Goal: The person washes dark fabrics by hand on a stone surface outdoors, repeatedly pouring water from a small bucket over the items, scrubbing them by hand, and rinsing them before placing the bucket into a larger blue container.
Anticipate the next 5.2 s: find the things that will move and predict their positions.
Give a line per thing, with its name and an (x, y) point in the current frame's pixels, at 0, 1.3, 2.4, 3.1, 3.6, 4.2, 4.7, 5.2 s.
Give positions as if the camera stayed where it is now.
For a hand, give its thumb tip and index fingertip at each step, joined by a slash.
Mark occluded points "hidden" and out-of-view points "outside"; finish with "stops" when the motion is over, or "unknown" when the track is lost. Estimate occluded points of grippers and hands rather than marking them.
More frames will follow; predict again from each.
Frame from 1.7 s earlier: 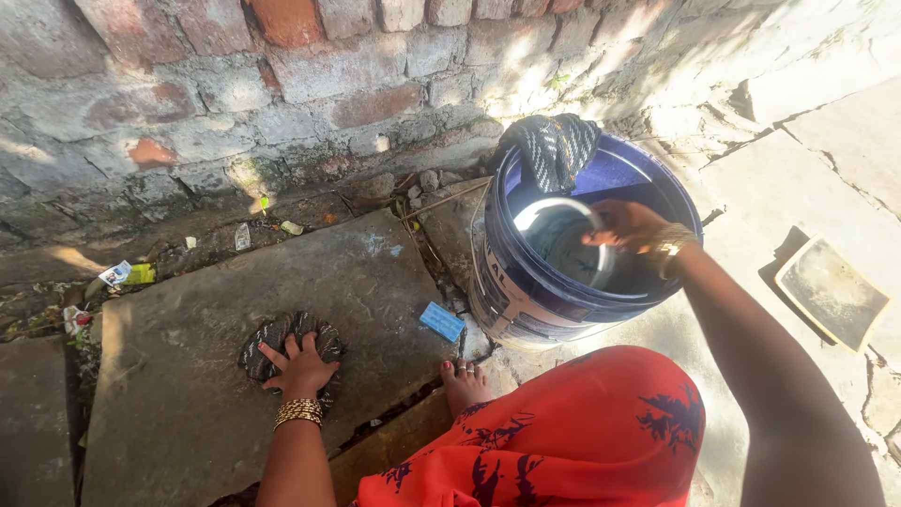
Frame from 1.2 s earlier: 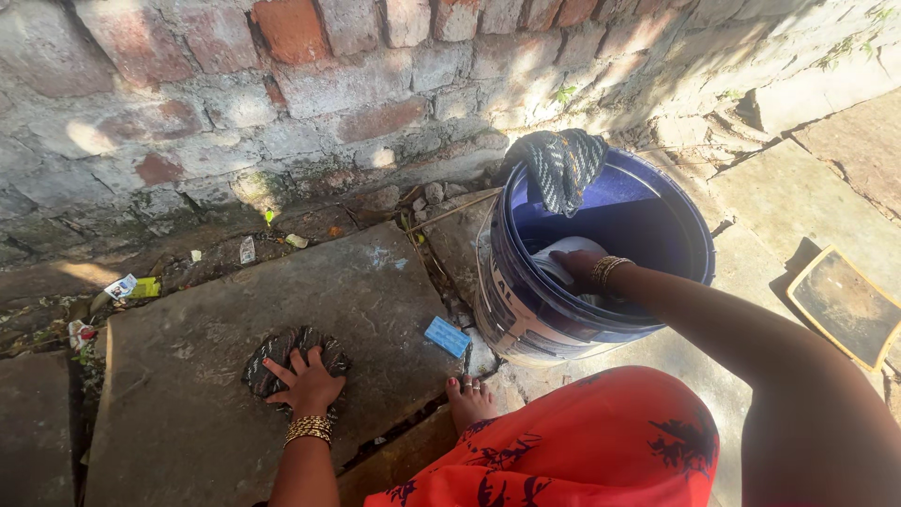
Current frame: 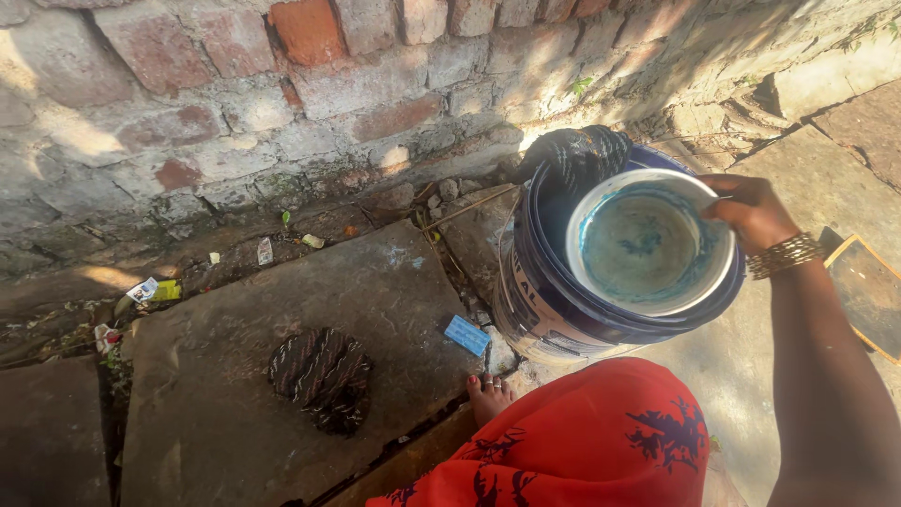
small white bucket with blue stains: (648, 244) (276, 275) (301, 297) (317, 303) (364, 274) (402, 261) stops
dark wet striped cloth: (321, 377) (321, 377) (324, 398) (314, 400) (320, 405) (336, 401) (313, 362) (270, 326)
left hand: (303, 382)/(280, 358) (192, 429)/(175, 434) (326, 334)/(317, 329) (326, 371)/(306, 360) (331, 384)/(309, 377) (326, 369)/(308, 362) (304, 341)/(307, 322) (200, 332)/(221, 315)
right hand: (711, 213)/(697, 188) (273, 197)/(269, 168) (301, 252)/(297, 226) (303, 271)/(300, 242) (397, 243)/(402, 242) (431, 314)/(427, 321) (343, 304)/(316, 328) (301, 275)/(282, 278)

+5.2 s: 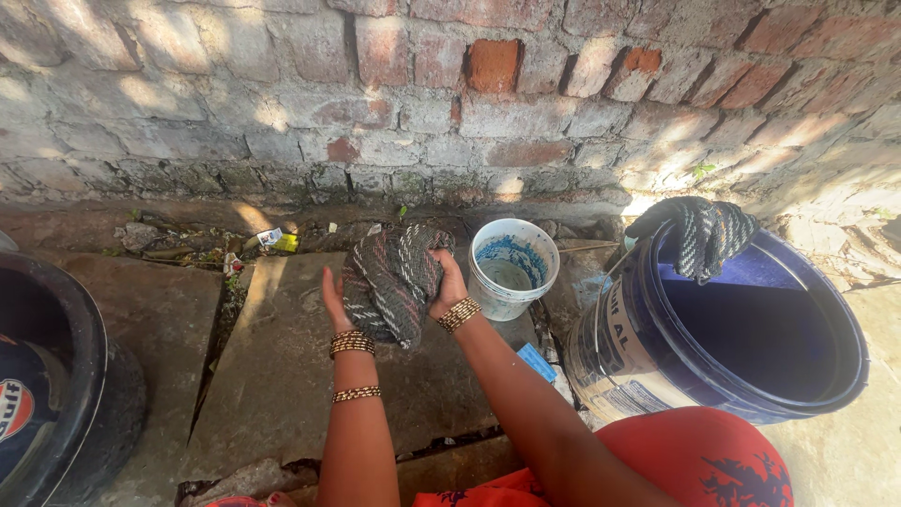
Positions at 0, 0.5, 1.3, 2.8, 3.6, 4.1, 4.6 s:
small white bucket with blue stains: (511, 268) (511, 268) (511, 268) (511, 268) (511, 269) (497, 265) (470, 273)
dark wet striped cloth: (393, 283) (397, 269) (366, 362) (379, 318) (398, 353) (399, 345) (394, 355)
left hand: (330, 270)/(343, 263) (320, 288)/(365, 269) (375, 304)/(389, 304) (337, 308)/(364, 316) (413, 379)/(391, 328) (408, 365)/(391, 329) (423, 340)/(403, 336)
right hand: (433, 248)/(414, 246) (421, 250)/(423, 236) (390, 401)/(365, 386) (375, 275)/(384, 264) (546, 270)/(559, 275) (518, 263)/(524, 273) (460, 265)/(485, 243)

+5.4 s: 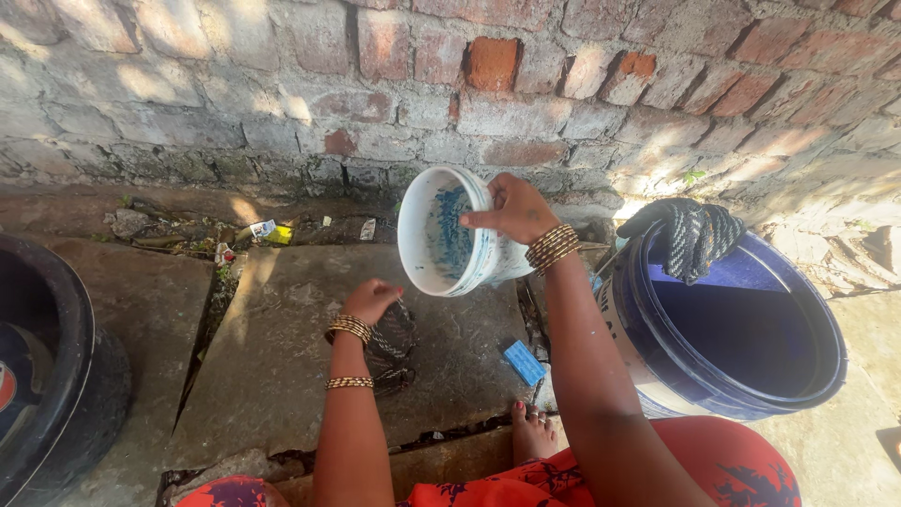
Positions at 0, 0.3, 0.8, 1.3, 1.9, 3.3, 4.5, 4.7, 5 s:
small white bucket with blue stains: (458, 232) (449, 262) (420, 237) (369, 228) (306, 226) (316, 238) (335, 251) (317, 265) (263, 288)
left hand: (401, 292)/(388, 294) (408, 338)/(392, 320) (356, 262)/(377, 271) (335, 261)/(318, 241) (308, 271)/(285, 265) (308, 266)/(286, 265) (334, 275)/(308, 266) (297, 279)/(278, 289) (266, 298)/(262, 318)
right hand: (463, 226)/(488, 204) (434, 261)/(457, 227) (455, 221)/(462, 210) (438, 218)/(425, 224) (364, 342)/(364, 313) (379, 319)/(381, 313) (403, 328)/(393, 323) (398, 319)/(393, 317) (399, 286)/(388, 282)

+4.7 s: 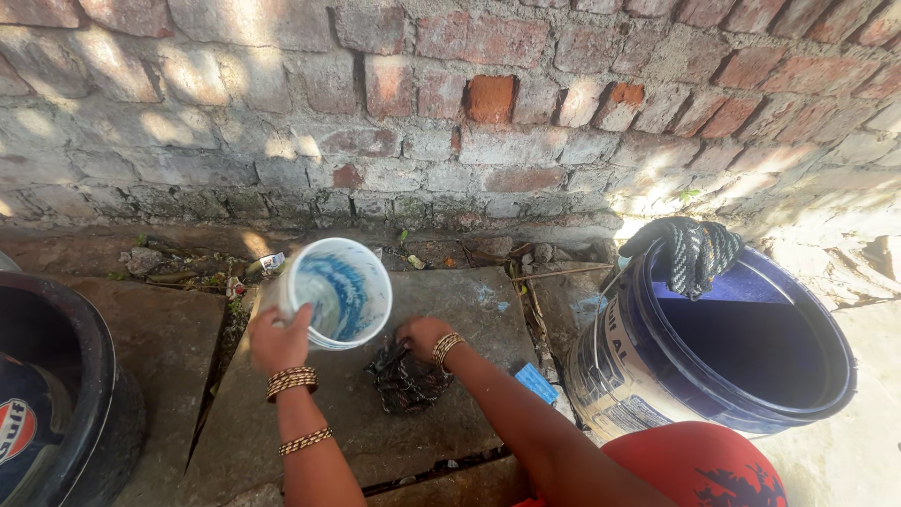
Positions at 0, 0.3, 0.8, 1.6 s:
small white bucket with blue stains: (329, 294) (278, 318) (254, 339) (241, 350)
dark wet striped cloth: (408, 372) (410, 361) (413, 298) (405, 361)
left hand: (309, 309)/(290, 319) (278, 329)/(274, 348) (268, 350)/(276, 364) (269, 376)/(287, 387)
right hand: (406, 345)/(401, 344) (407, 312)/(397, 309) (428, 242)/(419, 227) (419, 369)/(406, 364)

